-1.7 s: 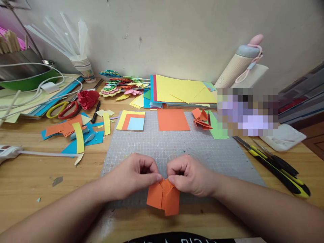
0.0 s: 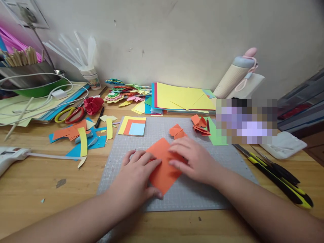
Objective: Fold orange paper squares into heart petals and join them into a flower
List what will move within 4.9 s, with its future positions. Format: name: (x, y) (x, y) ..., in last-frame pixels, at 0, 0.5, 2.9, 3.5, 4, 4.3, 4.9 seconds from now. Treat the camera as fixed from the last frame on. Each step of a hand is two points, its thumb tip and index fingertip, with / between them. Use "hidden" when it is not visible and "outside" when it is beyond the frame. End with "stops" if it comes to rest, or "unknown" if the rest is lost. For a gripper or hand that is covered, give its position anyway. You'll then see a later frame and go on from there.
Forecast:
orange paper square: (163, 165) (162, 160) (153, 169) stops
left hand: (163, 196)/(162, 164) (165, 178)/(159, 164) (128, 186)/(141, 173) (128, 187)/(141, 175) (129, 185)/(142, 173) (139, 182)/(142, 175) (145, 165)/(157, 162)
right hand: (171, 163)/(168, 153) (172, 168)/(160, 161) (168, 177)/(160, 170) (170, 177)/(160, 170) (172, 176)/(165, 171) (170, 177)/(164, 172) (158, 182)/(154, 174)

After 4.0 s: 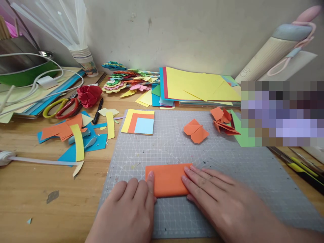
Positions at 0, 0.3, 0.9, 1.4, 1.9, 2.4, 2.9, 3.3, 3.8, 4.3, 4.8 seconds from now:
left hand: (139, 200)/(153, 181) (151, 197)/(154, 183) (157, 173)/(172, 168) (152, 173)/(173, 169) (155, 172)/(173, 169) (162, 183)/(172, 172) (157, 173)/(165, 175) (156, 170)/(173, 168) (153, 169)/(171, 168) (163, 209)/(176, 205) (133, 205)/(158, 206)
right hand: (197, 193)/(183, 181) (196, 195)/(182, 182) (182, 206)/(172, 188) (194, 211)/(185, 200) (197, 229)/(181, 202) (150, 226)/(143, 206) (175, 221)/(166, 203) (187, 215)/(177, 205) (229, 206)/(215, 202) (208, 208)/(193, 199) (208, 210)/(194, 200)

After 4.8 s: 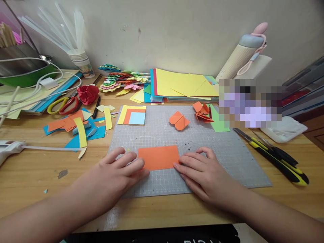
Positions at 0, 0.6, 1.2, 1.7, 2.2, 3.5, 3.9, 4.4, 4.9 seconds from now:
orange paper square: (159, 158) (159, 158) (160, 159) (167, 155) (163, 162) (164, 158) (161, 159) stops
left hand: (128, 174)/(147, 175) (131, 165)/(131, 164) (144, 166)/(144, 155) (146, 164)/(140, 140) unknown
right hand: (184, 174)/(174, 169) (180, 170)/(177, 173) (169, 168)/(167, 144) (181, 152)/(181, 152) (187, 159)/(186, 166) (168, 148)/(175, 150) (169, 167)/(163, 157) (171, 162)/(164, 157) (170, 162)/(164, 157)

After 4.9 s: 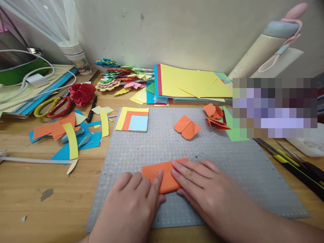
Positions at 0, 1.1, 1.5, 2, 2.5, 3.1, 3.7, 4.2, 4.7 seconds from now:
left hand: (157, 195)/(160, 178) (156, 193)/(160, 177) (150, 187)/(165, 171) (149, 189)/(164, 170) (149, 188)/(164, 170) (150, 177)/(168, 169) (148, 172)/(168, 165) stops
right hand: (180, 186)/(171, 175) (180, 187)/(172, 176) (188, 194)/(172, 174) (188, 193)/(172, 174) (187, 192)/(171, 174) (177, 197)/(170, 181) (208, 198)/(200, 196) (187, 207)/(177, 199) (202, 199)/(191, 196)

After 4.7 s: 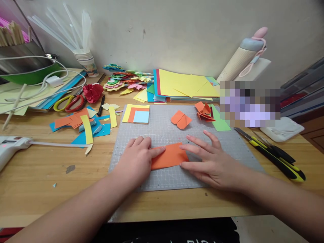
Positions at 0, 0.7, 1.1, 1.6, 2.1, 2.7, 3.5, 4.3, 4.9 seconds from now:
orange paper square: (166, 157) (165, 157) (166, 154) (165, 157) (166, 157) (163, 157) (166, 149) stops
left hand: (151, 152)/(166, 149) (151, 151)/(167, 149) (164, 169)/(169, 169) (152, 172)/(166, 170) (138, 177)/(152, 174) (157, 166)/(152, 149) (159, 151)/(151, 158) (153, 140)/(140, 154) (159, 168)/(155, 159)
right hand: (191, 169)/(183, 168) (175, 160)/(164, 152) (173, 161)/(166, 157) (174, 160)/(165, 155) (173, 160)/(165, 155) (172, 160)/(164, 156) (177, 149)/(173, 141) (180, 150)/(172, 152) (180, 163)/(171, 152)

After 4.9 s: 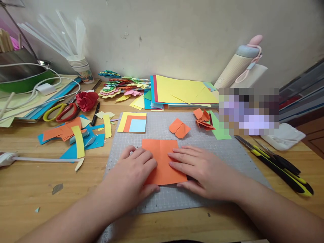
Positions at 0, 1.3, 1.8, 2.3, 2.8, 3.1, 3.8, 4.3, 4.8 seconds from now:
orange paper square: (163, 161) (159, 156) stops
left hand: (157, 186)/(153, 175) (145, 176)/(154, 173) (146, 181)/(157, 170) (145, 186)/(161, 168) (144, 185)/(159, 170) (146, 185)/(161, 172) (144, 187)/(158, 174) (127, 193)/(146, 177) (129, 193)/(146, 177)
right hand: (180, 179)/(169, 166) (174, 172)/(164, 167) (178, 169)/(169, 167) (178, 167)/(170, 168) (178, 167)/(170, 167) (175, 166)/(168, 165) (172, 169)/(163, 166) stops

